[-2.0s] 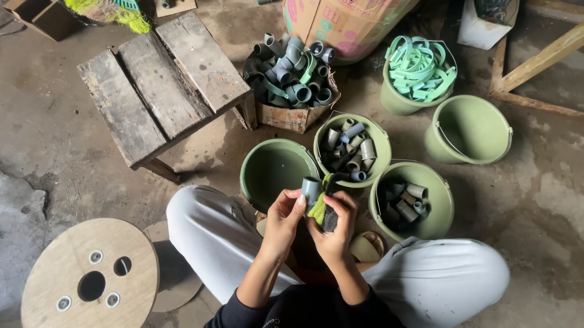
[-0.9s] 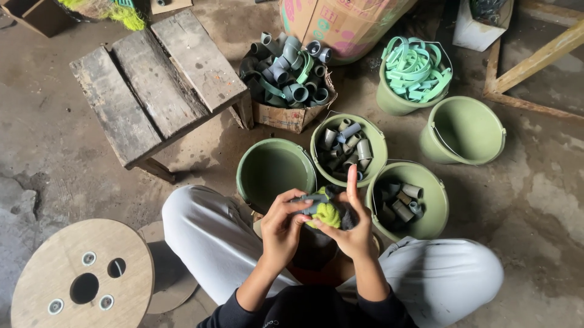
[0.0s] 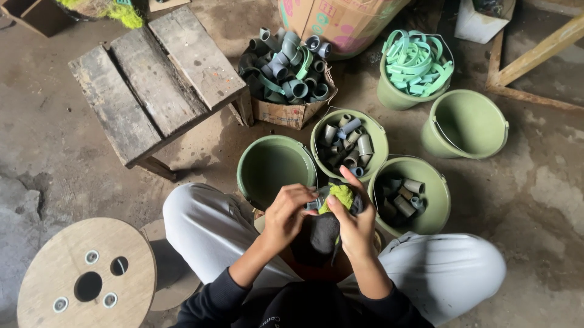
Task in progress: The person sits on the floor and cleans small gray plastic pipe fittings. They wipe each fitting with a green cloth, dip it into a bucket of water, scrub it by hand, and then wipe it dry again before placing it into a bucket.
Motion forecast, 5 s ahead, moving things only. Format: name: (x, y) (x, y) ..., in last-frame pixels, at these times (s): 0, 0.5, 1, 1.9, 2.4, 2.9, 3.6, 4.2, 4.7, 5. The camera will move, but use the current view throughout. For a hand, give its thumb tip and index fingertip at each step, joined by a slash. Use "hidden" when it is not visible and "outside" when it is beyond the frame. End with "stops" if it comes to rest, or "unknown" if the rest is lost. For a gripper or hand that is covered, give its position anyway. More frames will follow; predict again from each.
blue-gray threaded pipe fitting: (315, 203) (320, 192) (328, 202) (312, 190) (313, 202) (307, 199) (302, 207) (316, 201) (309, 205) (301, 203)
lime green and dark gray cloth: (334, 211) (336, 205) (342, 212) (334, 213) (331, 211) (330, 206) (333, 201) (335, 210) (324, 205) (316, 202)
left hand: (319, 210)/(317, 197) (307, 199)/(304, 190) (314, 198)/(314, 192) (305, 197)/(303, 181) (317, 210)/(317, 198) (305, 202)/(297, 191) (288, 202)/(295, 177) (296, 200)/(324, 208) (284, 193)/(307, 193) (272, 196)/(293, 180)
right hand: (330, 194)/(347, 166) (322, 207)/(356, 178) (325, 213)/(343, 206) (336, 202)/(347, 180) (330, 200)/(340, 179) (320, 205)/(335, 193) (330, 222)/(346, 185) (333, 207)/(350, 201) (314, 217)/(338, 215) (313, 218)/(331, 204)

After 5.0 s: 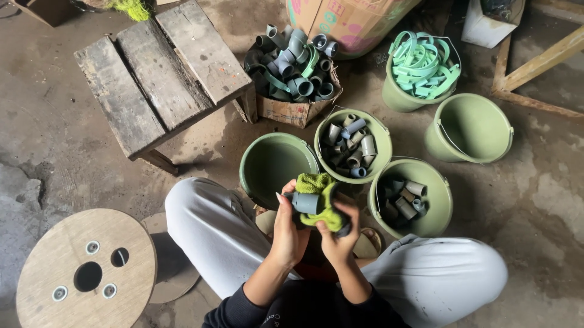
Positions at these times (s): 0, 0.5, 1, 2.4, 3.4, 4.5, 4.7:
blue-gray threaded pipe fitting: (306, 202) (305, 209) (317, 192) (334, 191) (330, 193) (333, 200) (335, 201)
lime green and dark gray cloth: (321, 202) (316, 214) (326, 209) (338, 201) (347, 200) (355, 208) (351, 209)
left hand: (277, 194)/(298, 179) (288, 188)/(311, 169) (305, 181)/(324, 169) (323, 204)/(328, 183) (323, 192)/(331, 177) (327, 199)/(326, 189) (333, 209)/(324, 191)
right hand: (318, 218)/(336, 204) (302, 232)/(316, 202) (319, 219)/(322, 214) (333, 216)/(341, 184) (342, 202)/(354, 195) (344, 216)/(357, 209) (349, 204)/(357, 195)

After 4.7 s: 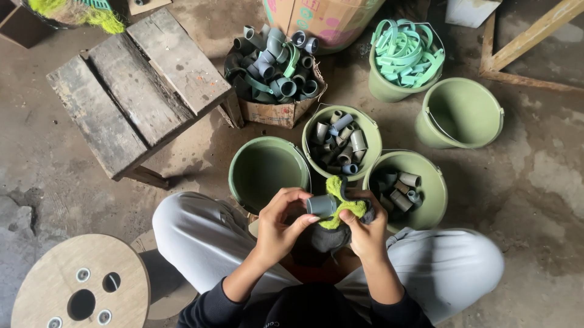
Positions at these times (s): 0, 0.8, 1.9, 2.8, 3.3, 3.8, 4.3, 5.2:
blue-gray threaded pipe fitting: (320, 206) (386, 179) hidden hidden hidden hidden hidden hidden
lime green and dark gray cloth: (339, 211) (365, 197) (361, 176) (359, 180) stops
dusty gray threaded pipe fitting: (320, 133) (320, 133) (320, 133) (324, 129) (269, 165) (268, 185) (266, 182) (255, 176)
left hand: (317, 216)/(308, 197) (377, 174)/(373, 174) (352, 170)/(349, 163) (313, 148)/(309, 132) (254, 173)/(256, 159) (265, 180)/(259, 175) (266, 177)/(259, 178) (249, 171)/(253, 180)
right hand: (335, 208)/(343, 197) (396, 192)/(376, 206) (371, 178)/(388, 179) (340, 143)/(337, 123) (282, 175)/(279, 163) (272, 186)/(275, 175) (265, 179)/(268, 179) (254, 185)/(247, 177)

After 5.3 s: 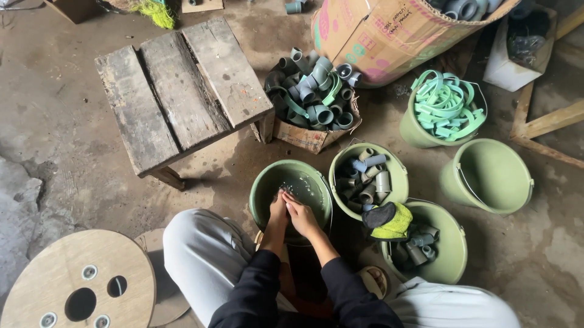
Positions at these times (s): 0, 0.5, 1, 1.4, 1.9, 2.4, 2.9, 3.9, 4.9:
dusty gray threaded pipe fitting: (284, 195) (296, 195) (285, 200) (297, 199) (293, 199) (296, 196) (296, 195) (291, 195) (291, 195)
left hand: (278, 185)/(279, 194) (282, 186)/(286, 198) (278, 182)/(283, 196) (294, 189)/(292, 200) (288, 189)/(283, 200) (296, 192)/(291, 203) (292, 188)/(291, 193) (287, 188)/(285, 198) (281, 188)/(284, 196)
right hand: (287, 203)/(280, 193) (301, 191)/(299, 203) (287, 209)/(285, 187) (305, 188)/(302, 194) (294, 201)/(293, 193) (301, 192)/(301, 194) (305, 188)/(304, 193) (296, 197)/(295, 191) (287, 200)/(289, 187)

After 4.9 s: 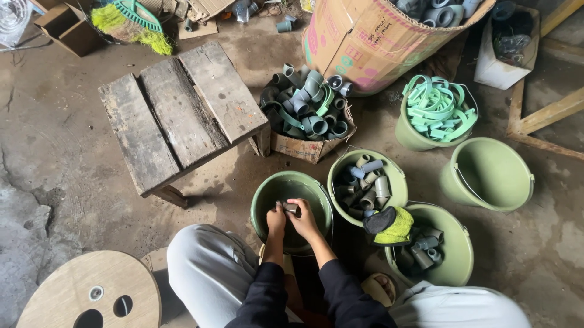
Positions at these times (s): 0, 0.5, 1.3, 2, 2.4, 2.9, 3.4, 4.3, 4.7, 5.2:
right hand: (287, 213)/(288, 200) (298, 209)/(298, 202) (297, 205)/(300, 202) (298, 205)/(302, 208) (289, 212)/(293, 199) (292, 216)/(289, 201) (300, 203)/(307, 207) (298, 204)/(300, 204) (294, 214)/(288, 208) (309, 203)/(303, 204)

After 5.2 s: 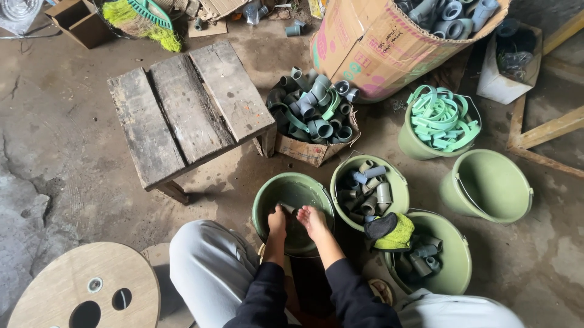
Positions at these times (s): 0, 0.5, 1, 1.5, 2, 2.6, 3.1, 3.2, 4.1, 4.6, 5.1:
left hand: (279, 202)/(276, 210) (281, 202)/(286, 208) (284, 200)/(282, 212) (291, 201)/(285, 208) (289, 204)/(285, 204) (281, 205)/(276, 215) (291, 202)/(285, 207) (281, 202)/(280, 213) (288, 205)/(284, 205) (290, 200)/(282, 210) (287, 203)/(283, 204)
right hand: (309, 205)/(302, 206) (307, 212)/(308, 213) (289, 214)/(293, 198) (296, 214)/(300, 196) (296, 216)/(302, 201) (283, 222)/(284, 199) (294, 214)/(299, 201) (291, 214)/(293, 202) (293, 210)/(301, 203) (290, 215)/(294, 205) (290, 219)/(298, 203)

